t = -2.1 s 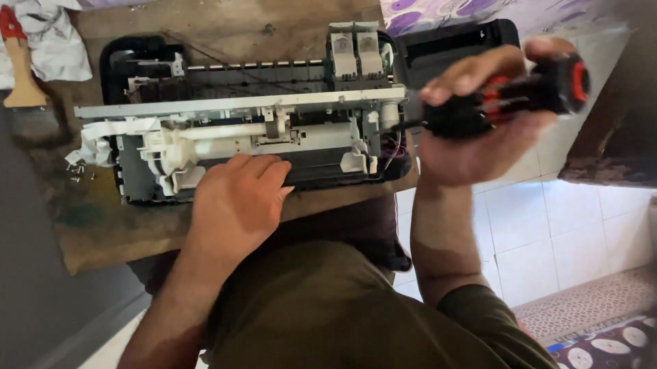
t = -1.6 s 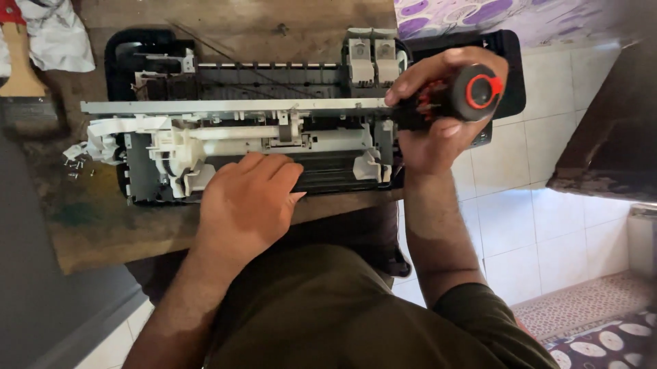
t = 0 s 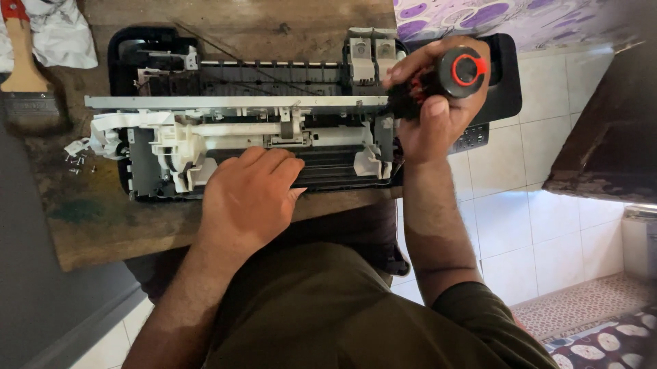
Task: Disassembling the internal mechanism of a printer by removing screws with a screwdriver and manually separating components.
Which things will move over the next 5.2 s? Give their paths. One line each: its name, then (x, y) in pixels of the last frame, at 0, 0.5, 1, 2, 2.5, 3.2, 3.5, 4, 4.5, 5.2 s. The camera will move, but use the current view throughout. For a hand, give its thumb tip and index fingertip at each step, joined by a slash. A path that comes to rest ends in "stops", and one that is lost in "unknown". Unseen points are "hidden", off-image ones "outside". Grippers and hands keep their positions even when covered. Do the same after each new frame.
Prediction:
black and red multi-bit screwdriver: (426, 85) (434, 82) (440, 85) (434, 95) (437, 87) (430, 88) (430, 86) (432, 75) (435, 98) (428, 95)
left hand: (297, 192)/(297, 172) (298, 192)/(298, 169) (379, 125)/(383, 89) (405, 125)/(384, 106) (394, 119)/(379, 112) (398, 115)/(377, 105) (400, 121)/(386, 107) (395, 112)/(380, 106) (394, 125)/(383, 109) (392, 120)/(386, 107)
right hand: (435, 103)/(436, 54) (471, 68)/(468, 40) (485, 70)/(468, 26) (466, 53)/(492, 36) (480, 58)/(495, 8) (494, 51)/(453, 18) (468, 43)/(496, 30) (449, 56)/(457, 27) (454, 106)/(434, 76) (440, 98)/(424, 61)

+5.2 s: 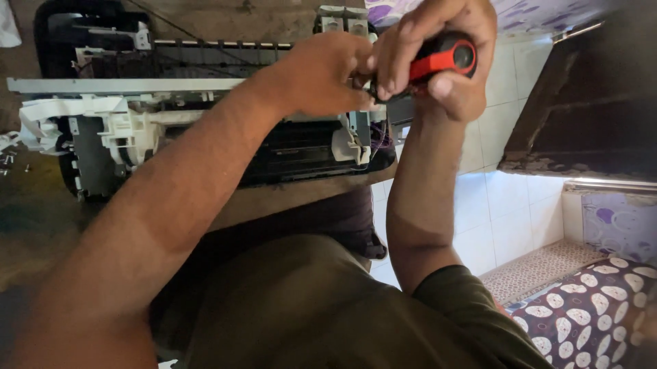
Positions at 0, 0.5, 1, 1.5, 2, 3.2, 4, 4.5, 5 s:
black and red multi-bit screwdriver: (421, 70) (412, 60) (409, 63) (404, 56) (422, 58) (409, 59) (414, 62) (429, 62) (428, 61)
left hand: (373, 102)/(367, 89) (382, 116)/(362, 89) (377, 108)/(358, 90) (374, 112)/(348, 82) (375, 105)/(371, 90) (376, 118)/(357, 83) (376, 113)/(358, 94) (377, 105)/(366, 89) (374, 95)/(368, 86)
right hand: (434, 72)/(417, 34) (443, 8)/(477, 2) (394, 73)/(462, 9) (404, 49)/outside (409, 34)/outside (389, 51)/outside (390, 56)/outside (405, 41)/outside (414, 54)/outside

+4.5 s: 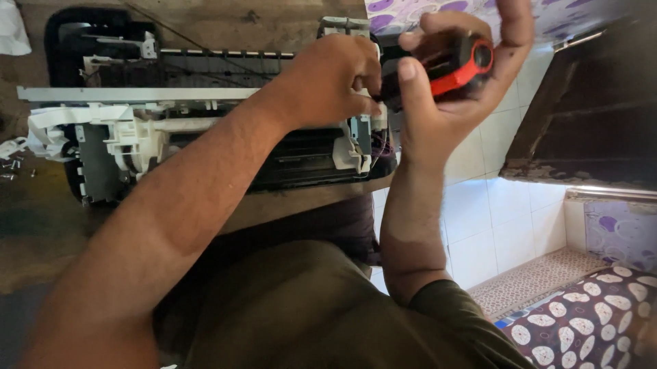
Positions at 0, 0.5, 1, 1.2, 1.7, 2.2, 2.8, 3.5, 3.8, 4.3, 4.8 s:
black and red multi-bit screwdriver: (433, 74) (432, 74) (446, 72) (460, 75) (486, 83) (527, 78) (522, 67) (409, 102) (413, 105) (410, 96) (392, 104)
left hand: (381, 113)/(370, 98) (377, 103)/(372, 95) (378, 105)/(373, 100) (381, 112)/(378, 101) (365, 120)/(366, 107) (377, 78)/(383, 88) (381, 84)/(384, 88) (361, 44)/(332, 63) stops
right hand: (410, 53)/outside (418, 66)/(458, 15) (434, 63)/(476, 15) (447, 66)/(496, 14) (503, 73)/(566, 13) (561, 65)/(625, 13) (460, 67)/(480, 38) (363, 108)/(383, 82) (366, 109)/(387, 83) (364, 104)/(381, 78) (346, 114)/(364, 86)

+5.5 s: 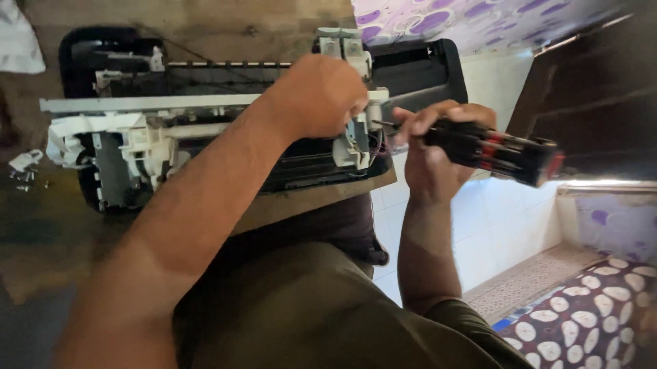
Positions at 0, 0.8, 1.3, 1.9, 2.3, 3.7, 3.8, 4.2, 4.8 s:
black and red multi-bit screwdriver: (480, 148) (515, 169) (505, 166) (494, 164) (498, 166) (505, 150) (494, 151) (430, 123) (396, 134)
left hand: (340, 101)/(334, 111) (362, 98)/(333, 115) (357, 103)/(334, 124) stops
right hand: (429, 146)/(451, 119) (475, 172)/(482, 148) (465, 171)/(472, 149) (455, 170)/(462, 148) (458, 174)/(462, 150) (475, 162)/(469, 127) (453, 162)/(457, 125) (382, 134)/(401, 99) (351, 142)/(368, 106)

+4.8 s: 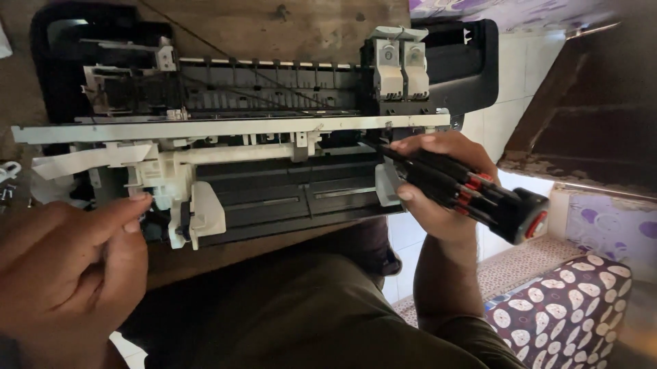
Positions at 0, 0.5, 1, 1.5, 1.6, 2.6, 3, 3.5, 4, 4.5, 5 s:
black and red multi-bit screwdriver: (462, 192) (522, 227) (577, 304) (531, 243) (527, 251) (514, 274) (500, 274) (402, 251) (415, 256) (432, 277) (503, 218)
left hand: (122, 204)/(141, 197) (224, 199)/(218, 161) (370, 224)/(340, 207) (24, 265)/(71, 271) (62, 279)/(91, 275) (75, 234)/(76, 222) (92, 225)/(84, 230) (91, 223)/(86, 227) (92, 220)/(92, 229) (94, 222)/(93, 230) (65, 211)/(61, 199)
right hand: (401, 189)/(428, 146) (440, 225)/(476, 167) (512, 321)/(534, 242) (520, 270)/(521, 205) (503, 281)/(509, 212) (445, 260)/(489, 218) (426, 247)/(470, 232) (362, 255)/(383, 222) (374, 263)/(395, 230) (445, 312)/(403, 229) (590, 231)/(503, 199)

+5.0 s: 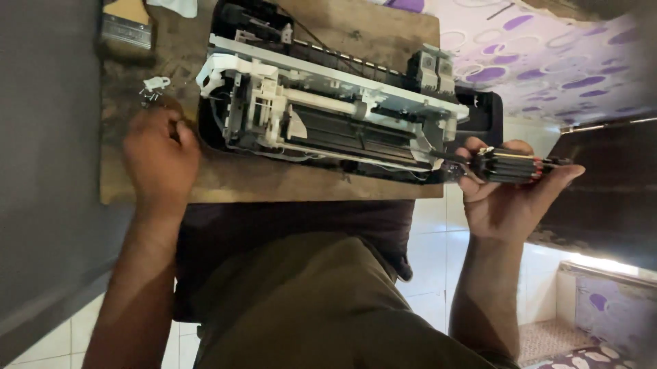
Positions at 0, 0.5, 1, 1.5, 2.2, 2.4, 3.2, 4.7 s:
black and red multi-bit screwdriver: (508, 166) (497, 168) (493, 177) (441, 200) (440, 210) (463, 206) (417, 161) (484, 208)
left hand: (176, 133)/(179, 122) (179, 129)/(181, 117) (144, 145)/(154, 138) (349, 195)/(353, 190) (344, 193)/(357, 181) (313, 185)/(323, 166) (291, 179)/(299, 158) (362, 148)/(372, 144)
right hand: (571, 173)/(508, 147) (560, 175)/(504, 152) (553, 189)/(499, 160) (485, 209)/(443, 181) (424, 228)/(420, 183) (426, 203)/(445, 170) (386, 158)/(407, 126) (451, 204)/(471, 170)

